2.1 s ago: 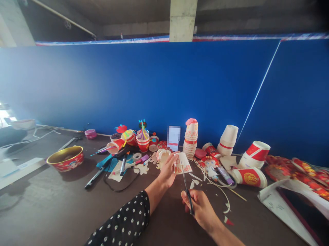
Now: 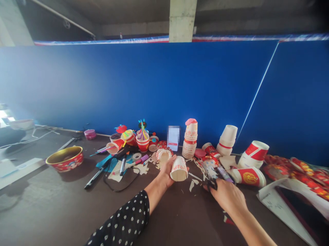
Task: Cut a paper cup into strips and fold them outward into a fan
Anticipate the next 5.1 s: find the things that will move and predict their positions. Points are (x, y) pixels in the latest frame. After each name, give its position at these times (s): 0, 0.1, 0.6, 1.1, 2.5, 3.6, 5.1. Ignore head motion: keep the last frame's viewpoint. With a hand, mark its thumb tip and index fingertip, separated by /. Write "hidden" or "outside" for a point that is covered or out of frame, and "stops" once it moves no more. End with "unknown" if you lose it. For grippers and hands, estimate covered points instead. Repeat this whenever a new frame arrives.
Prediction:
white paper cup with red print: (179, 169) (179, 169) (182, 171) (184, 172) (185, 177) (191, 180) (193, 184)
left hand: (176, 154)/(183, 159) (176, 155)/(182, 159) (181, 161)/(181, 158) (185, 166)/(185, 159) (185, 165)/(188, 167) (194, 168)/(194, 176) (195, 164)/(193, 173)
right hand: (208, 184)/(215, 189) (209, 186)/(215, 188) (210, 192)/(213, 187) (211, 192)/(213, 186) (197, 183)/(194, 178) (197, 181)/(197, 169) (200, 180)/(193, 171)

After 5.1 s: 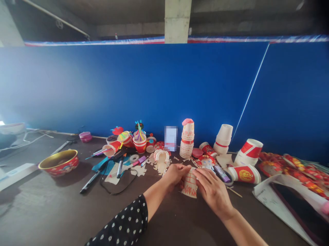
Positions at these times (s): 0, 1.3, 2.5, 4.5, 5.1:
white paper cup with red print: (190, 184) (199, 187) (199, 183) (198, 191) (194, 193)
left hand: (192, 164)/(190, 173) (193, 185)/(202, 176) unknown
right hand: (198, 179)/(190, 171) (199, 176)/(197, 180) (201, 177)/(198, 168) (200, 181)/(197, 176) (197, 180)/(196, 172)

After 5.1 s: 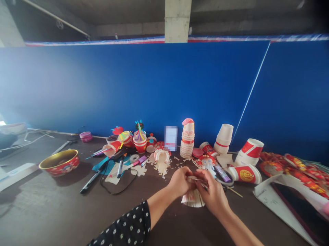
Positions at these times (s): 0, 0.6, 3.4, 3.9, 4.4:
white paper cup with red print: (194, 193) (196, 188) (198, 194) (196, 188) (200, 186)
left hand: (194, 186)/(192, 179) (190, 174)/(189, 177) (193, 181)/(193, 177) (188, 176)/(189, 175) unknown
right hand: (197, 180)/(196, 172) (196, 182)/(196, 168) (200, 180)/(197, 182) (198, 178)/(201, 168) (196, 179)/(195, 174)

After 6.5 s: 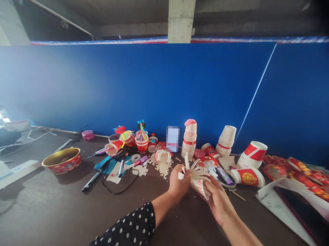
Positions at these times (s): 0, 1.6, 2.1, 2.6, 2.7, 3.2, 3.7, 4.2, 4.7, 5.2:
white paper cup with red print: (198, 182) (202, 191) (201, 190) (198, 181) (198, 182) (205, 180) (201, 190) (197, 188) stops
left hand: (189, 172)/(187, 175) (197, 178)/(196, 183) (194, 178)/(192, 183) (191, 172)/(190, 176) (191, 173)/(191, 175) (197, 186)/(200, 165) (198, 189)/(199, 166) (191, 176)/(196, 175) (190, 172)/(191, 179) (191, 175)/(194, 179)
right hand: (203, 178)/(200, 172) (200, 179)/(198, 179) (199, 180)/(197, 179) unknown

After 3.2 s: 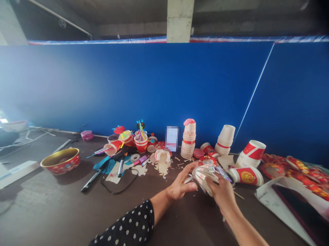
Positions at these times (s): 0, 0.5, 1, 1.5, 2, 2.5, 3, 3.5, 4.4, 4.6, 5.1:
white paper cup with red print: (204, 179) (200, 189) (196, 187) stops
left hand: (196, 185)/(199, 164) (197, 188)/(198, 165) (190, 175)/(195, 174) (189, 172)/(190, 179) (190, 174)/(193, 178) (190, 175)/(188, 182) (190, 177)/(188, 181) (193, 180)/(190, 180) (192, 180)/(188, 183) (193, 182)/(190, 183) (192, 182)/(189, 183)
right hand: (206, 176)/(204, 173) (205, 181)/(200, 178) (203, 182)/(199, 173) (198, 182)/(196, 172) (201, 179)/(195, 176) (197, 183)/(193, 176) (196, 185)/(192, 180) (199, 186)/(194, 181) (198, 186)/(197, 180) (201, 188)/(197, 180) (198, 187)/(199, 177)

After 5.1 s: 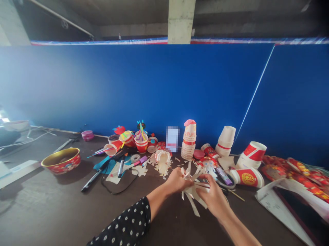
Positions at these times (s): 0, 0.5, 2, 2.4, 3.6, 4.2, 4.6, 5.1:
white paper cup with red print: (194, 187) (195, 186) (194, 182) (193, 180) (209, 181) (203, 181) stops
left hand: (192, 183)/(189, 184) (192, 181)/(191, 182) (194, 181)/(194, 178) (198, 182)/(193, 178) (198, 176)/(194, 174) (200, 178)/(200, 178) (197, 178)/(196, 177) (198, 174)/(198, 179)

